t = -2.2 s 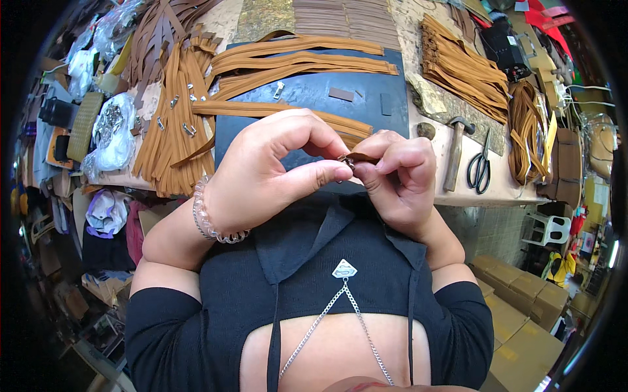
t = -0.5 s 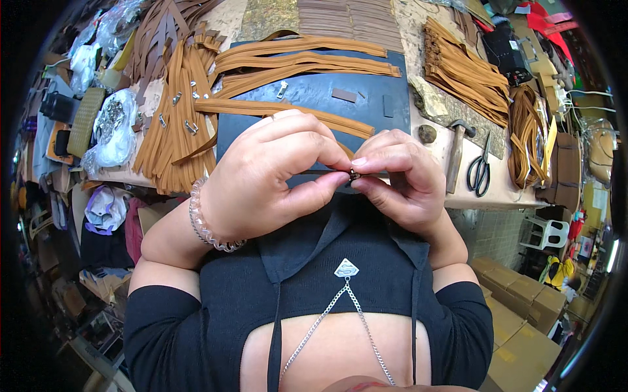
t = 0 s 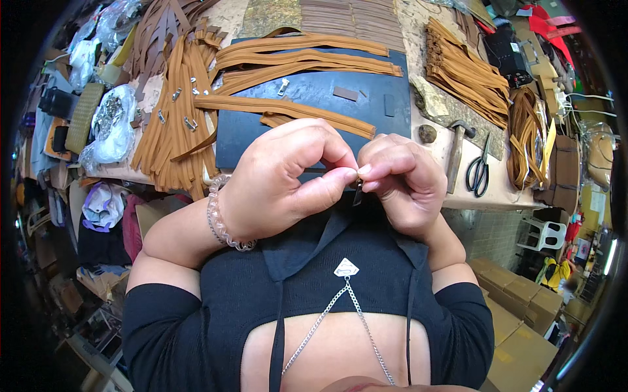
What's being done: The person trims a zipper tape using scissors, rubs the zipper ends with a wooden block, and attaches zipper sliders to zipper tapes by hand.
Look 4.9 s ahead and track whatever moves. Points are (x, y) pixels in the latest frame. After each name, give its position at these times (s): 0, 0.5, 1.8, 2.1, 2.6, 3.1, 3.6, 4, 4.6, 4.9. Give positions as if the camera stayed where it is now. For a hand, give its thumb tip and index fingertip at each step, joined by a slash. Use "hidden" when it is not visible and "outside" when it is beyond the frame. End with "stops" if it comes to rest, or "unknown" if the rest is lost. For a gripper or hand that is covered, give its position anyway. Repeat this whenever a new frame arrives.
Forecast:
tan zipper tape: (277, 121) (272, 118) (334, 163) (280, 122) (326, 151) (324, 148) (338, 140) (348, 145) (341, 136) (331, 132)
metal zipper slider: (358, 184) (356, 178) (344, 199) (338, 203) (345, 207) (343, 211) (336, 180) (330, 144) (328, 138) hidden
left hand: (343, 179)/(339, 170) (339, 178)/(343, 168) (324, 197)/(340, 183) (314, 189)/(333, 190) (329, 200)/(338, 192) (329, 214)/(334, 196) (328, 189)/(332, 161) (325, 153)/(331, 134) (326, 148)/(327, 132) (328, 143)/(327, 134)
right hand: (353, 184)/(362, 176) (361, 175)/(363, 166) (357, 192)/(376, 188) (356, 197)/(369, 200) (354, 203)/(373, 209) (355, 213)/(378, 221) (350, 187)/(369, 171) (335, 180)/(358, 159) (335, 161)/(342, 152) (335, 154)/(341, 145)

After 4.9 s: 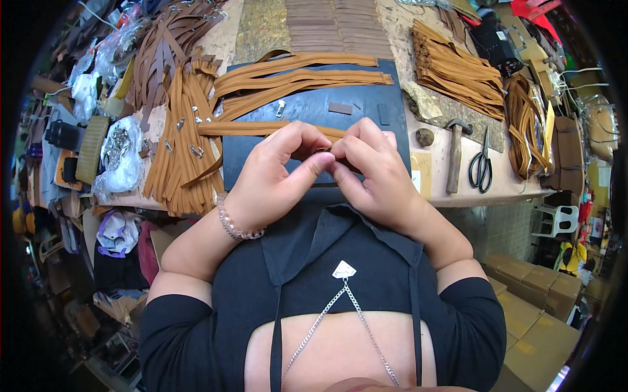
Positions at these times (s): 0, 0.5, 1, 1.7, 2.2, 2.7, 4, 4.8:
tan zipper tape: (325, 150) hidden hidden (310, 171) (310, 171) (310, 171) (316, 180) (313, 181)
small brown leather tab: (339, 108) (339, 108) (339, 107) (310, 115) (307, 116) (304, 117) (337, 115) (337, 115)
left hand: (325, 159)/(323, 151) (315, 150)/(316, 147) (327, 129)/(335, 125) (299, 119)/(304, 116) (299, 129)/(310, 128) (296, 109)/(300, 107) (291, 109)/(304, 111) (296, 126)/(295, 124)
right hand: (333, 169)/(337, 160) (326, 148)/(336, 146) (337, 106)/(340, 106) (309, 128)/(317, 132) (311, 130)/(316, 132) (304, 124)/(309, 128) (305, 133)/(307, 149) (302, 145)/(306, 150)

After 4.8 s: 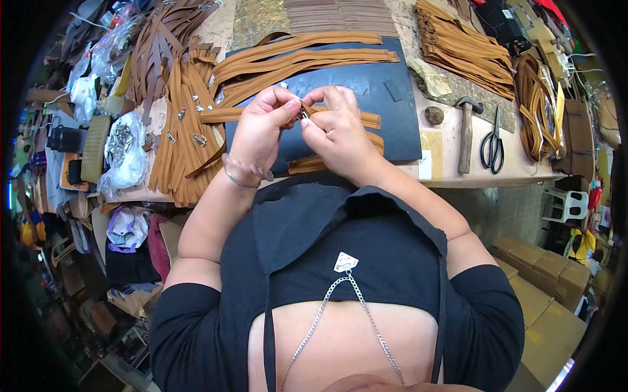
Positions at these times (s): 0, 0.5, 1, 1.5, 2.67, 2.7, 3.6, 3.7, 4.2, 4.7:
tan zipper tape: (319, 162) (318, 163) (288, 122) (316, 144) (244, 147) stops
metal zipper slider: (303, 115) (307, 107) (308, 136) (327, 155) hidden hidden hidden hidden hidden hidden
small brown leather tab: hidden hidden hidden hidden hidden hidden (343, 128) (346, 133) (354, 136) (378, 123)
small brown leather tab: hidden hidden hidden hidden hidden hidden hidden hidden (350, 129) (317, 93)
left hand: (299, 107)/(298, 104) (304, 101)/(304, 102) (237, 88)/(238, 89) (321, 132)/(314, 89) (276, 133)/(272, 120) (277, 134)/(273, 120) (336, 140)/(336, 129) (341, 145)/(341, 133) (345, 140)/(345, 134) (325, 131)/(335, 122)
right hand: (307, 126)/(311, 131) (310, 116)/(314, 124) (315, 145)/(330, 155) (316, 138)/(325, 85) (297, 107)/(293, 106) (296, 108)/(293, 107) (344, 144)/(347, 136) (347, 148)/(351, 139) (355, 148)/(358, 137) (382, 128)/(379, 122)

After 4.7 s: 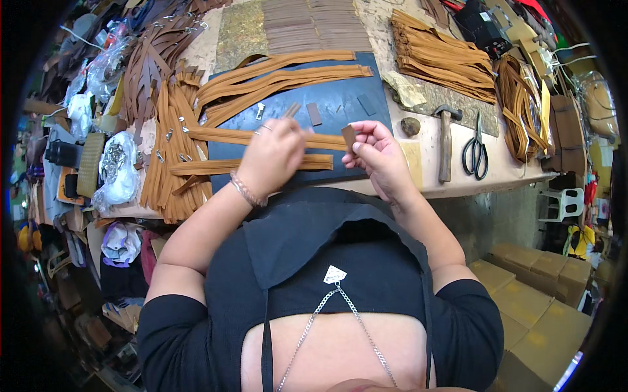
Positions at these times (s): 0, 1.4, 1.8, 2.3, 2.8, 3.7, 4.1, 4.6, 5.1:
tan zipper tape: (231, 167) (243, 169) stops
small brown leather tab: (349, 137) (336, 153) (342, 153) (336, 154) (329, 155) (327, 158) (336, 156) (332, 157) (327, 158)
left hand: (300, 149)/(309, 139) (325, 169)/(332, 159) (318, 158)/(321, 151) (321, 163)/(316, 158) (322, 159)/(322, 149) (318, 163)/(318, 158) stops
right hand: (354, 142)/(351, 137) (343, 152)/(351, 146) (348, 158)/(348, 151) (333, 161)/(339, 157) (335, 158)/(339, 154) (342, 168)/(339, 158) (345, 161)/(344, 151) (339, 160)/(330, 152) (337, 161)/(338, 157)

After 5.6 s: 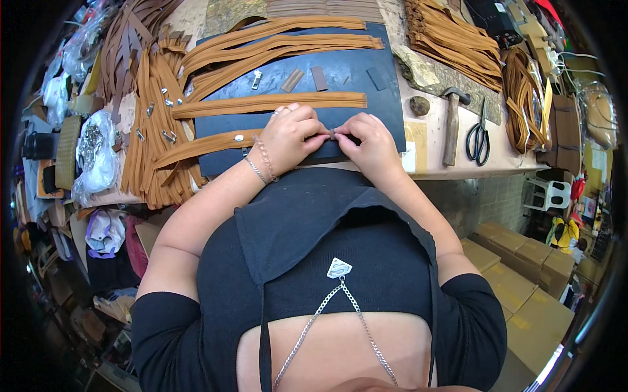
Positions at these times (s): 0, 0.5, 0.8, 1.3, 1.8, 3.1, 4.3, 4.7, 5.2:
tan zipper tape: (234, 140) (235, 141) (239, 139) (244, 137) (245, 135) (190, 154) hidden hidden hidden
wooden-handled hammer: (451, 125) (451, 125) (451, 125) (455, 119) (423, 154) (462, 119) (454, 118) stops
small brown leather tab: (332, 133) (335, 135) (339, 132) (346, 128) (346, 128) (268, 110) hidden hidden hidden
left hand: (322, 138)/(322, 133) (327, 138)/(325, 132) (332, 138)/(327, 135) (336, 134)/(335, 127) (326, 127)/(321, 125) (259, 124)/(258, 125) (269, 77)/(267, 71) (297, 104)/(299, 96) (291, 83)/(285, 79)
right hand: (340, 137)/(342, 133) (340, 137)/(342, 134) (345, 137)/(349, 133) (451, 129)/(470, 115) (398, 173)/(410, 146) (448, 132)/(463, 113) outside (451, 333)/(429, 345) (363, 190)/(343, 167)

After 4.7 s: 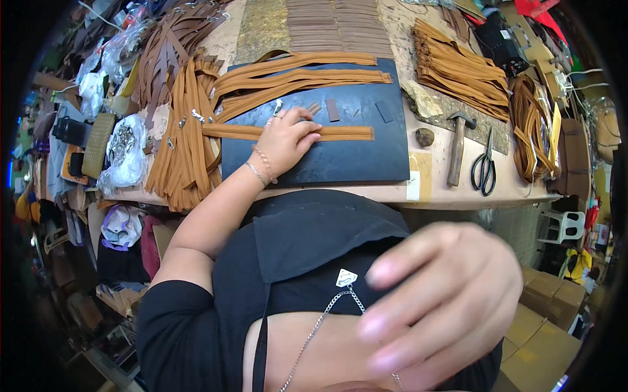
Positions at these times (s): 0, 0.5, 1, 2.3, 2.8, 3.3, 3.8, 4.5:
tan zipper tape: (289, 133) (289, 133) (294, 137) (320, 173) (319, 176) (300, 169) (301, 170) (326, 176)
small brown leather tab: (313, 109) (314, 105) (395, 134) hidden (393, 137) stops
left hand: (314, 133)/(317, 125) (310, 113)/(305, 109) (362, 141)/(362, 133) (331, 156)/(324, 149) (333, 149)/(323, 143) (287, 103)/(288, 98) (293, 111)/(286, 108) (323, 164)/(325, 169)
right hand: (423, 327)/(393, 325) (369, 215)/(352, 193) (395, 136)/(394, 130) (343, 148)/(344, 148) (351, 134)/(343, 127) (347, 150)/(350, 128) (347, 149)/(342, 145) (332, 165)/(332, 154)

